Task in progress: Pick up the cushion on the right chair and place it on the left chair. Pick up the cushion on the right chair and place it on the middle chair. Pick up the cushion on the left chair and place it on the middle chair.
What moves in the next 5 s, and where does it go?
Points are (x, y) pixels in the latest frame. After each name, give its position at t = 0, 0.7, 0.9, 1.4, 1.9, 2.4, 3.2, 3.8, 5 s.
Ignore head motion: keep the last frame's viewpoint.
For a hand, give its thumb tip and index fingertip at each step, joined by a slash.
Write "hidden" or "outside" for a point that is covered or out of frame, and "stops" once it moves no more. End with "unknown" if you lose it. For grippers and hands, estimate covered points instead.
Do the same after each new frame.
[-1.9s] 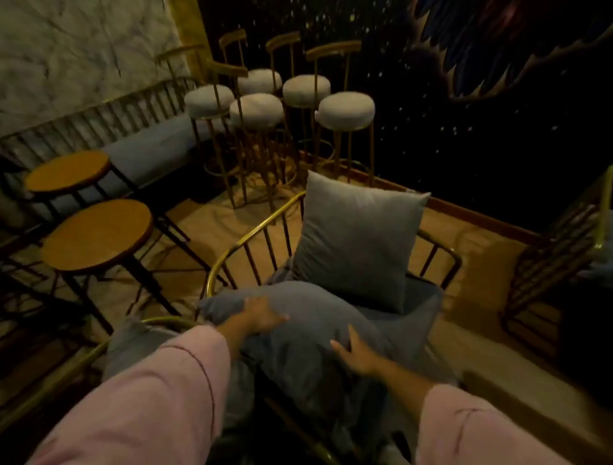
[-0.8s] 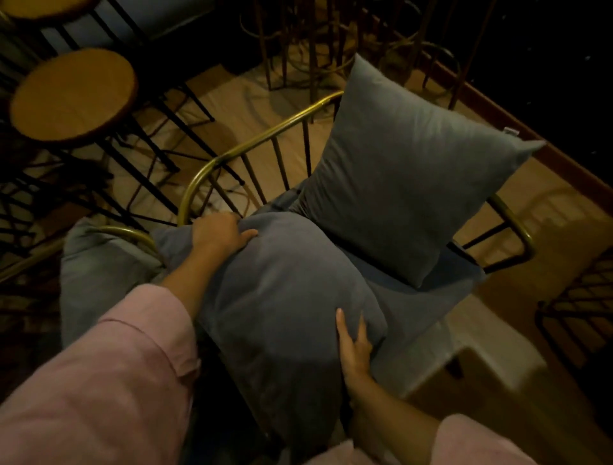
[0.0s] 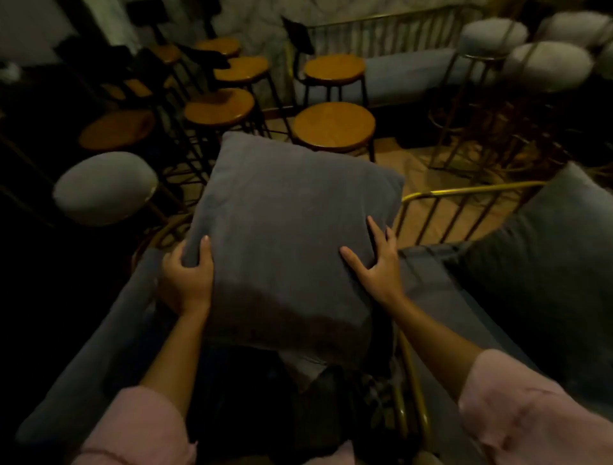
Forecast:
blue-grey square cushion: (292, 249) (267, 283) (273, 282) (348, 262) (348, 262) (348, 262) (348, 262) (348, 262) (272, 285)
smooth grey-green square cushion: (546, 273) (546, 273) (546, 273) (546, 273) (576, 272) (564, 270) (513, 346) (520, 337) (520, 337)
left hand: (206, 234)/(196, 238) (259, 291)/(217, 291) (297, 261)/(266, 247) (492, 264)/(458, 255) (523, 292)/(511, 307) (513, 282)/(517, 293) (478, 325)/(450, 340) (467, 314)/(438, 315) (197, 282)/(179, 304)
right hand: (348, 247)/(373, 220) (331, 292)/(348, 252) (415, 295)/(442, 263) outside outside outside (591, 329)/(589, 323) (543, 305)/(553, 294) (296, 256)/(332, 232)

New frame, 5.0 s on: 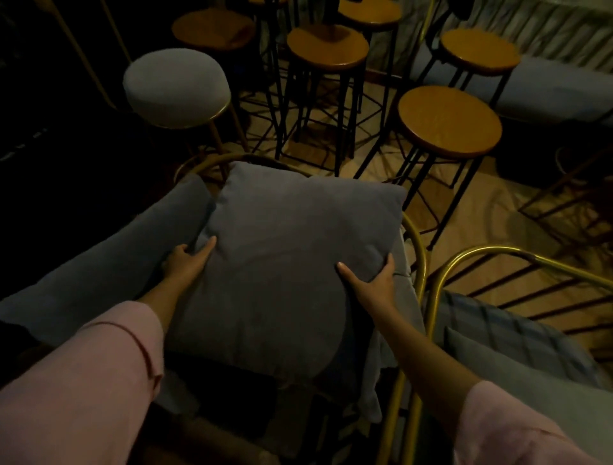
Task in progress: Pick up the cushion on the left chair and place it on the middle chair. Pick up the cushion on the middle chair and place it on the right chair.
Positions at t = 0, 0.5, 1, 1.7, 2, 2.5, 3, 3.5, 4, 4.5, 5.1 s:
blue-grey square cushion: (292, 273) (313, 282) (552, 296) (589, 303) (568, 302) (567, 311) stops
wrinkled light grey square cushion: (404, 307) (404, 307) (404, 307) (404, 307) (404, 307) (404, 307) (404, 307) (342, 281) (348, 295) (424, 354) outside
left hand: (215, 237)/(189, 249) (236, 216)/(223, 235) (536, 220)/(480, 218) outside/(534, 269) (583, 272)/(516, 270) (434, 327)/(411, 314) (303, 329)/(286, 334) (282, 293)/(260, 325) (269, 313)/(273, 320) (321, 306)/(300, 313) outside/(510, 423)
right hand: (335, 262)/(388, 249) (417, 256)/(415, 266) outside outside outside (541, 363)/(529, 355) (387, 299)/(395, 287) (364, 284)/(402, 268) (398, 283)/(396, 285) (550, 389)/(561, 415) outside

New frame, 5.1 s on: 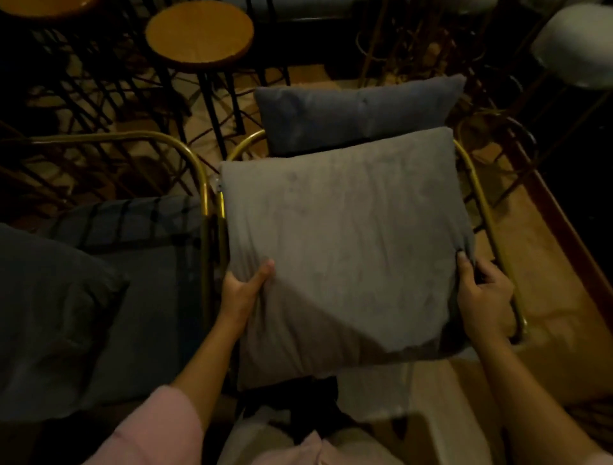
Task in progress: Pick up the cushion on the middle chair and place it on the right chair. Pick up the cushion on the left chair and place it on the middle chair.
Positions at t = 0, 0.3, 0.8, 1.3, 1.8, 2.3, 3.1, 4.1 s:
dark blue-grey square cushion: (53, 316) (53, 316) (53, 316) (53, 316) (53, 316) outside (22, 309) (33, 313)
left hand: (275, 264)/(255, 256) (332, 263)/(275, 245) (248, 278)/(222, 266) (26, 320)/(12, 314) outside outside outside (265, 260)/(242, 242)
right hand: (464, 256)/(460, 273) (418, 261)/(449, 254) (372, 260)/(394, 244) (171, 285)/(187, 262) (10, 334)/(92, 320) (44, 300)/(77, 317) (115, 282)/(157, 273) (355, 258)/(387, 246)

